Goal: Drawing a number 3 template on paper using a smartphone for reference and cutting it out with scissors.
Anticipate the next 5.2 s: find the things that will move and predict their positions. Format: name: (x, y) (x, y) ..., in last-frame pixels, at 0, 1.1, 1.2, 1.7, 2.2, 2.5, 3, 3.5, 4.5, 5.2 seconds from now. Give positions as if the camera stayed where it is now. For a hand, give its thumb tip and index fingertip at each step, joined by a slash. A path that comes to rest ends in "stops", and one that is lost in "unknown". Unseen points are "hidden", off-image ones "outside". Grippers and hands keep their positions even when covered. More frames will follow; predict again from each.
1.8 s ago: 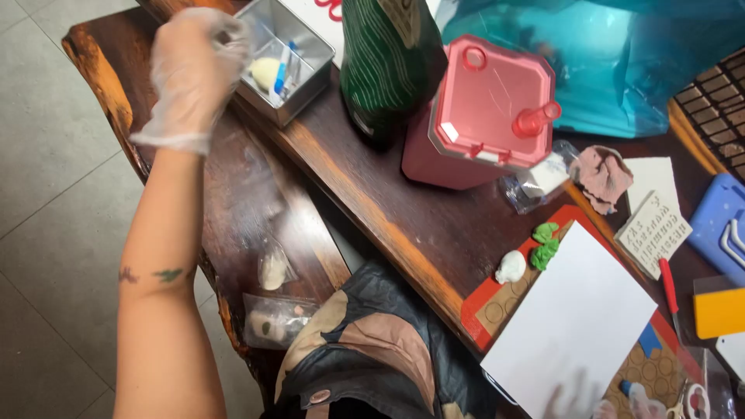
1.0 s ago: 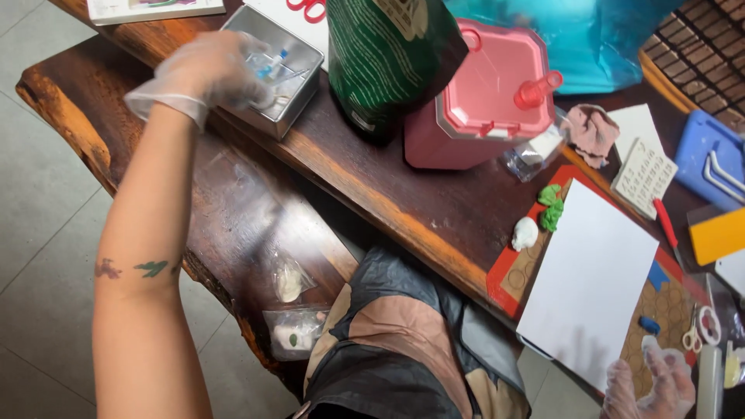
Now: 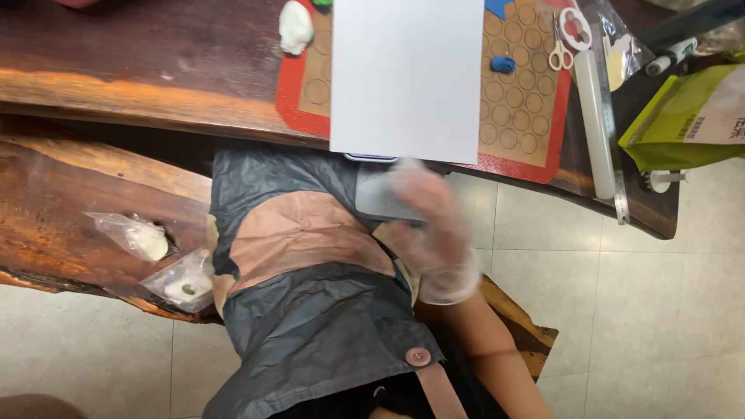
white sheet of paper: (406, 61) (406, 61) (406, 61) (406, 61) (406, 61) (406, 61) (432, 88) (463, 90) (454, 92) (420, 101)
white and clear pen: hidden (591, 201) (597, 178) (492, 99) (489, 114) (505, 113) (452, 137) (491, 171) (479, 152) (441, 152)
right hand: (383, 227)/(395, 190) (617, 216)/(556, 212) (581, 176)/(554, 182) (494, 98)/(463, 88) (497, 109)/(470, 100) (531, 106)/(492, 92) (411, 161)/(432, 126) (477, 147)/(494, 129) (463, 154)/(476, 137) (411, 160)/(414, 142)

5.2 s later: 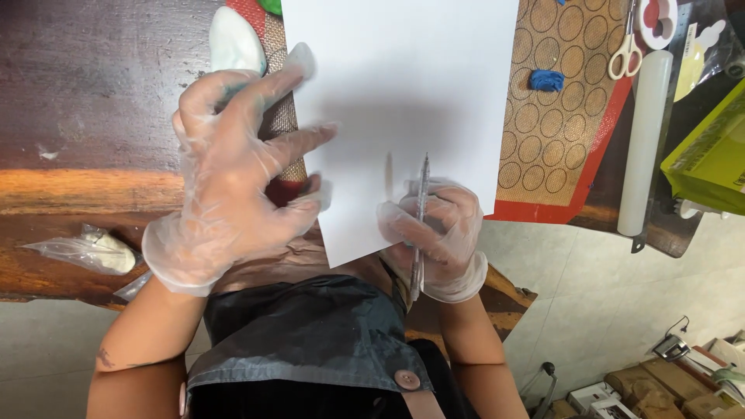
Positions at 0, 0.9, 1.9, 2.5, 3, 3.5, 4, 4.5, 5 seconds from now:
white sheet of paper: (402, 105) (408, 106) (417, 110) (424, 114) stops
white and clear pen: (420, 227) (411, 232) (401, 231) (471, 188) (429, 172) (422, 186) (411, 191) (409, 182) (411, 182)
left hand: (322, 185)/(333, 136) (326, 164)/(327, 128) (340, 180)/(338, 119) (350, 184)/(348, 113) (356, 171)/(343, 105) (348, 153)/(333, 88) (341, 147)/(333, 95) (347, 155)/(337, 99) (352, 158)/(337, 100)
right hand: (380, 230)/(383, 215) (373, 238)/(385, 233) (363, 237)/(382, 221) (481, 199)/(466, 180) (421, 166)/(422, 146) (386, 158)/(402, 179) (369, 162)/(376, 181) (369, 157)/(382, 170) (376, 155)/(389, 174)

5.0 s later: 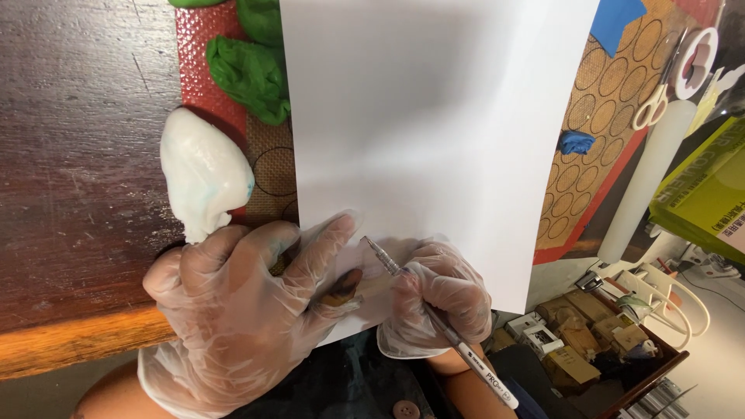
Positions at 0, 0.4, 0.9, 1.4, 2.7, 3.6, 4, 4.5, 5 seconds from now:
white and clear pen: (441, 321) (444, 318) (449, 318) (454, 319) (470, 314) (452, 323) (454, 325) (450, 320) (457, 318)
right hand: (396, 277)/(410, 295) (408, 279)/(419, 299) (420, 268)/(418, 284) (426, 264)/(424, 297) (410, 271)/(422, 291) (398, 269)/(412, 318) (404, 268)/(406, 307) (401, 264)/(408, 296) (420, 255)/(421, 290)

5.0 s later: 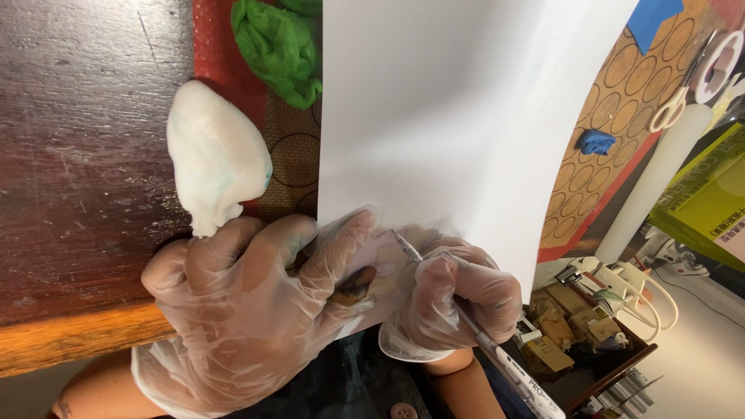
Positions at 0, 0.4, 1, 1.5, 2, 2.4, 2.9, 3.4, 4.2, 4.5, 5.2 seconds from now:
white and clear pen: (477, 328) (481, 328) (484, 329) (486, 331) (485, 337) (486, 337) (486, 336) (486, 341) (489, 341) (493, 344) (500, 347)
left hand: (388, 277)/(365, 206) (384, 269)/(366, 204) (389, 273)/(363, 205) (389, 269)/(366, 202) (395, 271)/(369, 206) (385, 268)/(369, 204) (386, 265)/(369, 203) (396, 263)/(367, 201) (406, 263)/(369, 201) (403, 263)/(369, 204) (387, 246)/(373, 199)
right hand: (441, 260)/(438, 296) (451, 255)/(455, 308) (457, 260)/(460, 284) (453, 265)/(455, 297) (442, 275)/(447, 306) (437, 265)/(436, 308) (432, 264)/(430, 302) (432, 272)/(428, 312) (440, 273)/(441, 305) (447, 273)/(456, 301) (458, 278)/(468, 309)

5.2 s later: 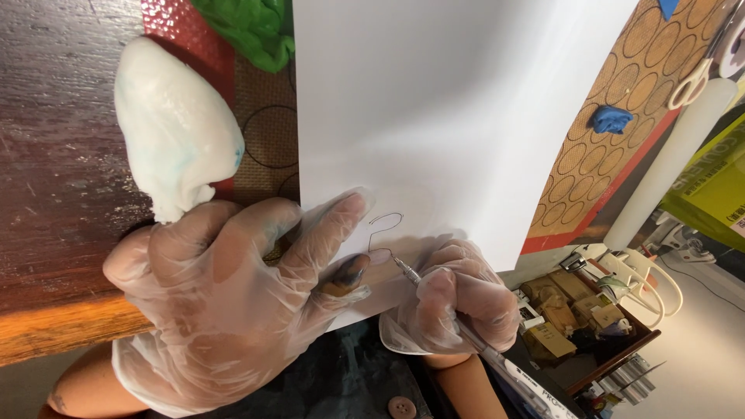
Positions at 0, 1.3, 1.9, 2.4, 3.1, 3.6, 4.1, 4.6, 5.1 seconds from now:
white and clear pen: (484, 343) (474, 348) (462, 346) (459, 342) (453, 348) stops
left hand: (368, 241)/(350, 192) (348, 238)/(350, 187) (366, 254)/(350, 186) (386, 260)/(351, 181) (343, 234)/(352, 180) (343, 230)/(354, 179) stops
right hand: (442, 273)/(451, 304) (410, 281)/(414, 311) (405, 271)/(408, 306) (395, 274)/(404, 304) (383, 276)/(398, 302) (368, 285)/(390, 305) (364, 284)/(388, 304) (367, 285)/(395, 312) (382, 283)/(405, 313)

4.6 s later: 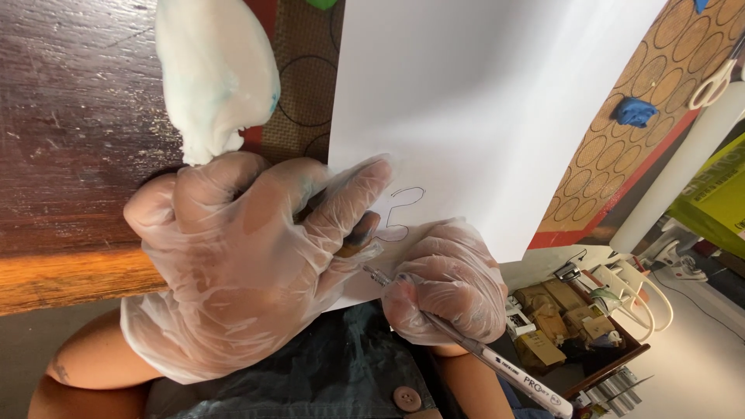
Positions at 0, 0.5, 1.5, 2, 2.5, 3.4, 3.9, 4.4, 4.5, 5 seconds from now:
white and clear pen: (467, 340) (469, 339) (469, 341) (479, 340) (488, 339) (509, 337) (515, 332) (519, 330) stops
left hand: (368, 205)/(385, 152) (370, 206)/(384, 157) (370, 206)/(386, 154) (374, 204)/(383, 152) (360, 202)/(382, 153) (354, 198)/(375, 154) (346, 202)/(367, 161) (345, 194)/(367, 156) stops
right hand: (387, 270)/(414, 299) (401, 270)/(425, 301) (399, 275)/(424, 303) (418, 270)/(428, 301) (434, 266)/(437, 299) (451, 266)/(454, 295) (459, 263)/(466, 290) (465, 258)/(460, 296) (467, 257)/(463, 298) (469, 253)/(463, 289)

